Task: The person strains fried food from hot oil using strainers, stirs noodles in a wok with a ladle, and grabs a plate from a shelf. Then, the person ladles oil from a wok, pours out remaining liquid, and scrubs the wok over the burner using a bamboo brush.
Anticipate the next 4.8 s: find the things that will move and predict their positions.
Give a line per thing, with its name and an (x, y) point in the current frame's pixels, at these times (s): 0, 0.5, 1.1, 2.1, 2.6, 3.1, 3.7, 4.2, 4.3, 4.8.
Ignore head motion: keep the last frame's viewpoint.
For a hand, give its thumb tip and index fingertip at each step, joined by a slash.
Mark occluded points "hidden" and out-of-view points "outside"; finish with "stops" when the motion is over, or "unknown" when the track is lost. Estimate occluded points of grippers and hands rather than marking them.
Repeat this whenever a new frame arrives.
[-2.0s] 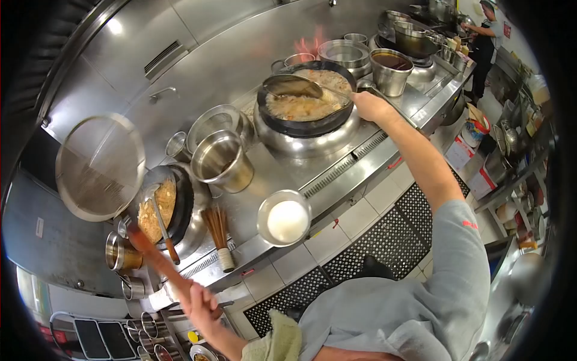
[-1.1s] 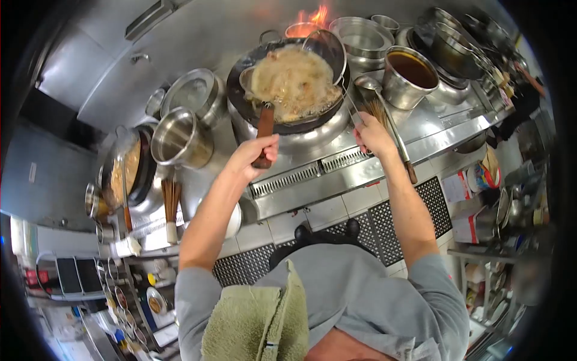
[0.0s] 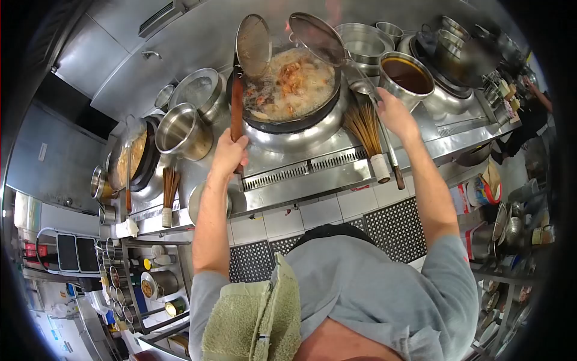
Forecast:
large strainer with wooden handle: (252, 49) (240, 89) (254, 110) (249, 95) (260, 81) (258, 77) (225, 75) (235, 88) (247, 84) (266, 79)
mesh skimmer with metal handle: (317, 39) (311, 58) (260, 53) (256, 47) (259, 52) (285, 14) (284, 82) (295, 38) (283, 29) (267, 26)
left hand: (247, 138)/(243, 136) (254, 138)/(252, 137) (261, 121)/(258, 124) (264, 142)/(262, 142) (280, 150)/(280, 144) (266, 154)/(265, 148) (228, 151)/(231, 143) (241, 165)/(239, 158) (251, 160)/(250, 154) (259, 151)/(262, 145)
right hand: (382, 104)/(380, 90) (339, 115)/(336, 115) (328, 106)/(326, 94) (347, 78)/(335, 63) (376, 87)/(358, 68) (375, 54)/(367, 41) (348, 114)/(349, 113) (373, 83)/(367, 74) (368, 77)/(362, 66) (350, 93)/(346, 73)

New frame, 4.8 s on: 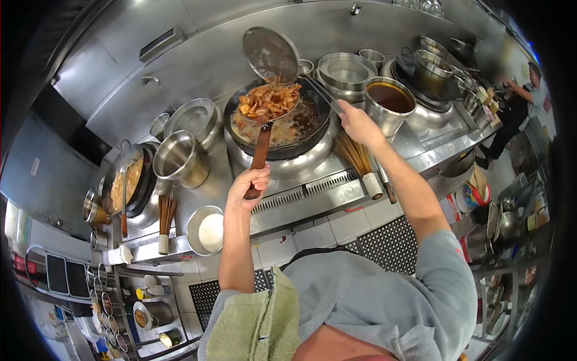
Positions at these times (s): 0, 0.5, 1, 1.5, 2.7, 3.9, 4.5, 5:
large strainer with wooden handle: (270, 105) (257, 112) (246, 81) (237, 110) (262, 104) (257, 107) (246, 102) (237, 75)
mesh skimmer with metal handle: (271, 56) (299, 53) (282, 98) (298, 77) (253, 67) (257, 63) (300, 63) (290, 60)
left hand: (264, 172)/(266, 167) (253, 180)/(255, 176) (239, 161)/(243, 153) (239, 190)/(239, 181) (263, 190)/(265, 181) (259, 193)/(261, 185) (249, 184)/(254, 176) (233, 164)/(237, 153)
right hand: (343, 116)/(339, 98) (356, 103)/(354, 92) (323, 128)/(322, 128) (358, 115)/(352, 108) (353, 99)/(344, 84) (362, 104)/(352, 89) (362, 100)/(359, 91) (358, 84)/(352, 76)

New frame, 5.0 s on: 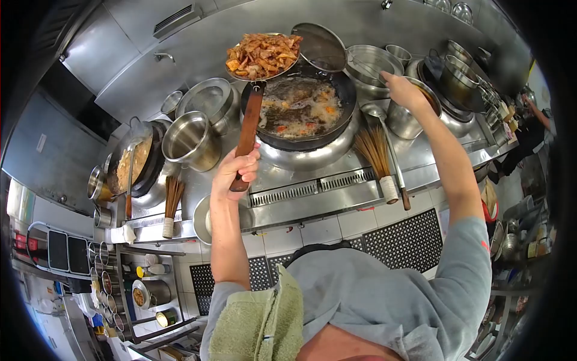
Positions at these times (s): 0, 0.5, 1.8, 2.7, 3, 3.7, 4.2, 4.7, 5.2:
large strainer with wooden handle: (262, 60) (269, 70) (263, 73) (259, 72) (259, 72) (265, 72) (259, 67) (266, 72) (211, 77)
mesh skimmer with metal handle: (319, 48) (331, 90) (295, 98) (283, 108) (286, 109) (303, 92) (295, 88) (301, 88) (236, 93)
left hand: (251, 158)/(256, 145) (259, 164)/(264, 151) (255, 170)/(261, 157) (262, 171)/(267, 157) (265, 172)/(269, 157) (261, 167)/(264, 154) (263, 165)/(266, 151) (275, 170)/(278, 155) (180, 181)/(189, 169)
right hand: (390, 84)/(384, 75) (404, 109)/(395, 103) (350, 133)/(342, 124) (354, 143)/(343, 138) (352, 145)/(349, 144) (358, 129)/(354, 125) (360, 132)/(351, 122) (361, 137)/(353, 127) (267, 147)/(270, 134)

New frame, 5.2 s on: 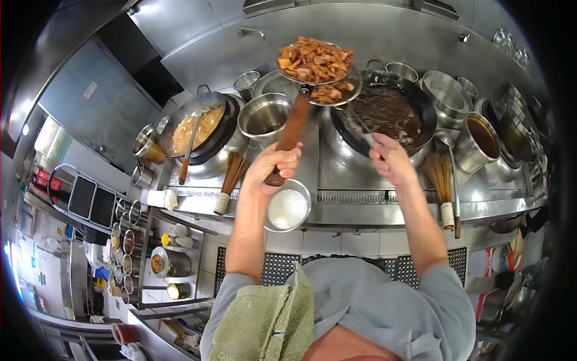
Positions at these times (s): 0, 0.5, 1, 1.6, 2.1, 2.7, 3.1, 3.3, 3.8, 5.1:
large strainer with wooden handle: (314, 63) (255, 88) (265, 98) (266, 102) stops
mesh skimmer with metal handle: (334, 87) (270, 113) (270, 120) (272, 128) stops
steel ladle with orange wooden grip: (191, 143) (191, 143) (191, 143) (191, 143) (191, 143) (191, 143) (191, 143) (191, 143) (189, 118) (169, 138)
white cloth: (170, 199) (170, 199) (170, 199) (170, 199) (170, 199) (170, 199) (170, 199) (170, 199) (169, 192) (167, 159)
left hand: (292, 154)/(299, 145) (226, 168)/(232, 160) (240, 175)/(245, 166) (258, 174)/(266, 172) (236, 180)/(260, 179) (209, 217)/(222, 216) (184, 244)/(184, 241) (167, 204)/(165, 201) (170, 196)/(168, 194) (166, 150)/(172, 153)
right hand: (377, 146)/(375, 134) (277, 173)/(283, 161) (275, 163)/(274, 157) (304, 177)/(298, 180) (376, 203)/(371, 200) (288, 142)/(283, 121) (181, 150)/(180, 150) (178, 148)/(187, 144) (189, 129)/(193, 130) (166, 155)/(173, 142)

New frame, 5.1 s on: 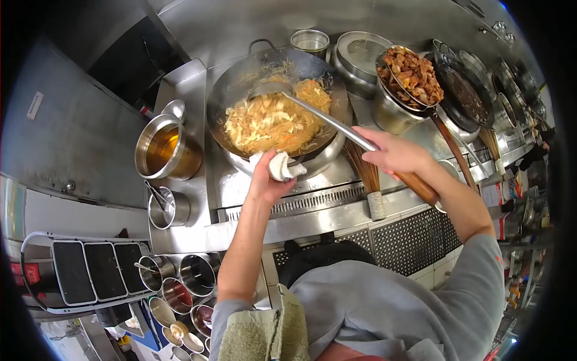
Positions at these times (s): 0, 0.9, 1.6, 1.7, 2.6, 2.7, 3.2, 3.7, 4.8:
steel ladle with orange wooden grip: (335, 125) (328, 167) (332, 124) (321, 120) (319, 126) stops
white cloth: (282, 166) (298, 194) (284, 167) stops
left hand: (272, 151)/(282, 153) (289, 186)/(294, 184) (279, 154)/(284, 155) (280, 154)/(285, 155) (280, 156)/(290, 155) (281, 155)/(291, 156) (281, 156)/(291, 155) (280, 156)/(291, 156) (276, 154)/(286, 156)
right hand: (366, 160)/(349, 132) (353, 213)/(348, 179) (332, 146)/(334, 121) (329, 144)/(329, 123) (360, 216)/(359, 216) (360, 216)/(357, 216) (359, 216)/(356, 216) (359, 214)/(356, 215) (348, 253)/(347, 257)

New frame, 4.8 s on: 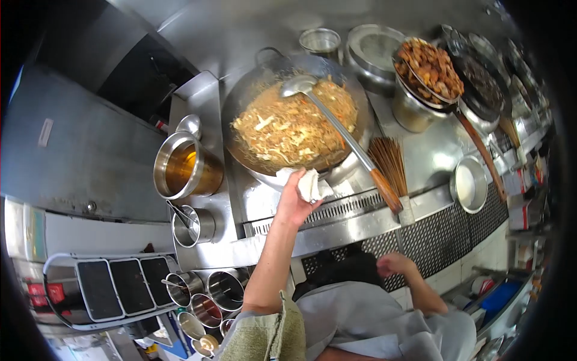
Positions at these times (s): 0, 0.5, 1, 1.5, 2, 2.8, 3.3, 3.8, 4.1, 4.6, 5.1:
steel ladle with orange wooden grip: (341, 132) (336, 113) (324, 139) (402, 111) (372, 135) (357, 120) (345, 135) (338, 140) (328, 124) (343, 128) (331, 117)
white cloth: (308, 185) (308, 181) (306, 186) (310, 240) (310, 253) (304, 251) (301, 258) (297, 272) (291, 276) (292, 274) (307, 249)
left hand: (300, 169)/(310, 170) (303, 169)/(310, 168) (293, 173)/(307, 172) (304, 230)/(321, 224) (308, 246)/(315, 230) (301, 246)/(307, 233) (295, 253)/(306, 238) (290, 267)/(298, 251) (284, 272)/(295, 256) (287, 271)/(296, 254) (301, 244)/(308, 223)
right hand: (377, 261)/(377, 265) (346, 156)/(345, 132) (371, 170)/(357, 148) (473, 159)/(453, 128) (406, 159)/(393, 135) (381, 168)/(369, 132) (383, 174)/(361, 139) (374, 175)/(354, 143) (363, 162)/(343, 133) (385, 164)/(361, 136) (368, 146)/(343, 118)

